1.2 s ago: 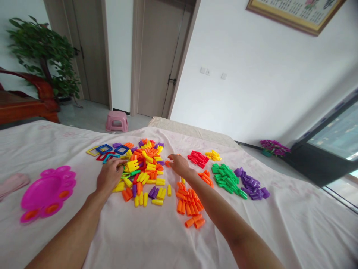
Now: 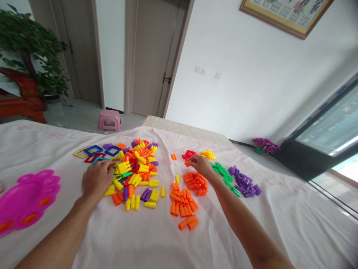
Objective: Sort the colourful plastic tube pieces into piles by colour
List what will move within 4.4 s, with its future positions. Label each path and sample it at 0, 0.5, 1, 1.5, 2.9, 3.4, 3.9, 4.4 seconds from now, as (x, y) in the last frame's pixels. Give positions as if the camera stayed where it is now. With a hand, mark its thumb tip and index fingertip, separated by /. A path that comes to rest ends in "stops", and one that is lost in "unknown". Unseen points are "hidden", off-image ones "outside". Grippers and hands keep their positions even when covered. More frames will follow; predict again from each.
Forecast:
orange tube piece: (188, 163) (180, 169) stops
orange tube piece: (173, 157) (173, 157) (172, 158) (172, 176) (170, 195) stops
yellow tube piece: (177, 179) (177, 179) (177, 179) (177, 179) (177, 181) (183, 161) (211, 156) (210, 155)
right hand: (190, 163)/(189, 163) (189, 163)/(182, 161) (174, 158)/(173, 155) (177, 178)/(171, 177) (180, 179)/(176, 180) (184, 163)/(181, 163) (213, 157)/(211, 156) (213, 155)/(211, 153)

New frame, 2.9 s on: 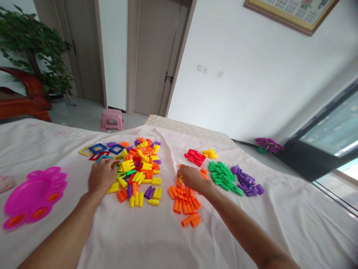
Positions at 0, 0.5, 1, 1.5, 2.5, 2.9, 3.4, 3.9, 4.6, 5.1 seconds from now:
yellow tube piece: (180, 179) (185, 160) (213, 155) (211, 154) hidden hidden hidden hidden hidden hidden
yellow double tube piece: (157, 193) (157, 193) (157, 193) (157, 193) (159, 192) (205, 149) (204, 152) hidden hidden hidden
yellow double tube piece: (157, 182) (157, 182) (157, 182) (157, 182) (157, 182) (157, 182) (157, 182) (157, 182) (202, 150) (204, 153)
right hand: (183, 178)/(178, 179) (186, 162)/(184, 162) (215, 156)/(213, 155) (215, 154)/(213, 152) (159, 198)/(155, 189) (206, 151)/(203, 147) (208, 151)/(203, 149) (162, 177)/(161, 172) (203, 152)/(202, 149) (207, 152)/(204, 148)

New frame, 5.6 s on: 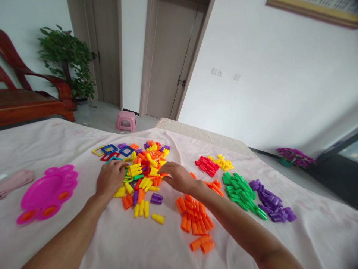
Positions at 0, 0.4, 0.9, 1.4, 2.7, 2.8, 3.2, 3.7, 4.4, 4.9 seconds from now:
yellow double tube piece: (145, 184) (143, 182) (221, 153) (223, 161) hidden hidden hidden hidden hidden hidden
yellow double tube piece: (154, 172) (154, 172) (154, 172) (154, 172) (156, 172) (165, 165) (219, 156) hidden hidden hidden
purple double tube piece: (157, 199) (157, 199) (157, 199) (157, 199) (157, 199) (157, 199) (157, 199) (157, 199) (154, 202) (220, 200)
right hand: (163, 178)/(157, 175) (146, 187)/(142, 184) (221, 156)/(219, 151) (230, 162)/(229, 157) (158, 177)/(159, 171) (167, 169)/(168, 161) (222, 158)/(219, 155) (209, 158)/(204, 155) (151, 209)/(156, 200) (245, 180)/(244, 175)

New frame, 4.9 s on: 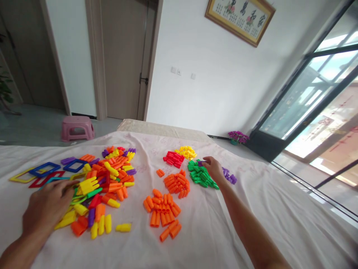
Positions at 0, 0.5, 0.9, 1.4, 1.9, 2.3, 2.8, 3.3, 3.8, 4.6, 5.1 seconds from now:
purple double tube piece: (185, 186) (223, 171) hidden hidden hidden hidden hidden hidden hidden hidden hidden
purple tube piece: (131, 172) (131, 172) (131, 172) (131, 171) (192, 159) (227, 170) hidden hidden hidden hidden hidden
orange double tube piece: hidden hidden hidden hidden hidden (123, 192) (123, 192) (128, 184) (171, 167) hidden hidden
orange tube piece: hidden hidden hidden hidden hidden hidden hidden hidden hidden (128, 179) (136, 177)
left hand: (72, 185)/(75, 182) (73, 185)/(75, 182) (70, 185)/(78, 182) (70, 186)/(78, 182) (71, 185)/(75, 182) (71, 183)/(73, 177) (108, 225)/(101, 191) (93, 182)/(95, 178) (66, 188)/(71, 183) (66, 188)/(74, 182) (68, 187)/(74, 182)
right hand: (203, 163)/(202, 159) (221, 169)/(220, 167) (154, 168)/(149, 167) (131, 176)/(133, 170) (192, 159)/(190, 157) (226, 171)/(225, 168) (147, 185)/(145, 182) (129, 189)/(127, 181) (172, 167)/(170, 169) (132, 178)/(131, 174) (138, 182)/(138, 179)

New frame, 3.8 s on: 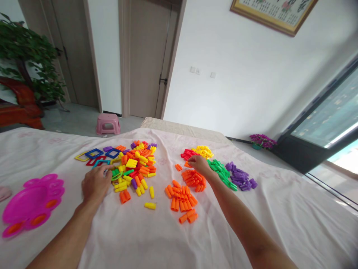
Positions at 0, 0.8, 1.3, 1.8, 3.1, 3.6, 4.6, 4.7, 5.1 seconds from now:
orange tube piece: hidden (152, 169) (159, 168) (185, 163) hidden hidden hidden hidden hidden
orange double tube piece: hidden hidden hidden hidden (151, 163) (185, 169) hidden hidden hidden
orange tube piece: hidden hidden hidden hidden hidden hidden (136, 180) (138, 178) (150, 167)
right hand: (190, 164)/(188, 165) (155, 169)/(154, 165) (160, 172)/(160, 170) (185, 163)/(184, 162) (155, 166)/(155, 163) (190, 164)/(193, 165) (137, 183)/(140, 178) (138, 179)/(141, 176) (149, 166)/(152, 162)

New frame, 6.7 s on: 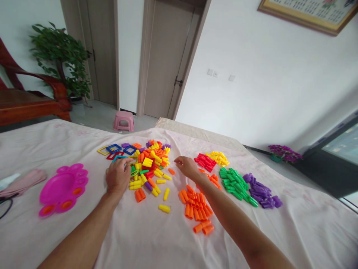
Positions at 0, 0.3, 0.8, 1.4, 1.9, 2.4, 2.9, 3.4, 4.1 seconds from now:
orange tube piece: hidden (164, 162) (198, 163) (207, 171) hidden hidden hidden hidden hidden
orange double tube piece: hidden hidden hidden hidden hidden (156, 167) (172, 161) (158, 162) (194, 171)
yellow tube piece: hidden hidden hidden hidden hidden hidden (176, 167) (157, 169) (149, 168)
left hand: (127, 164)/(131, 160) (127, 165)/(131, 161) (127, 164)/(131, 161) (128, 164)/(131, 161) (127, 164)/(131, 161) (127, 165)/(132, 161) (130, 164)/(134, 161) (158, 170)/(156, 174) (150, 169)/(148, 168)
right hand: (179, 164)/(175, 162) (164, 166)/(162, 159) (198, 164)/(195, 163) (207, 165)/(207, 171) (162, 169)/(160, 166) (154, 174)/(156, 166) (170, 161)/(173, 158) (160, 164)/(163, 163) (195, 170)/(193, 170)

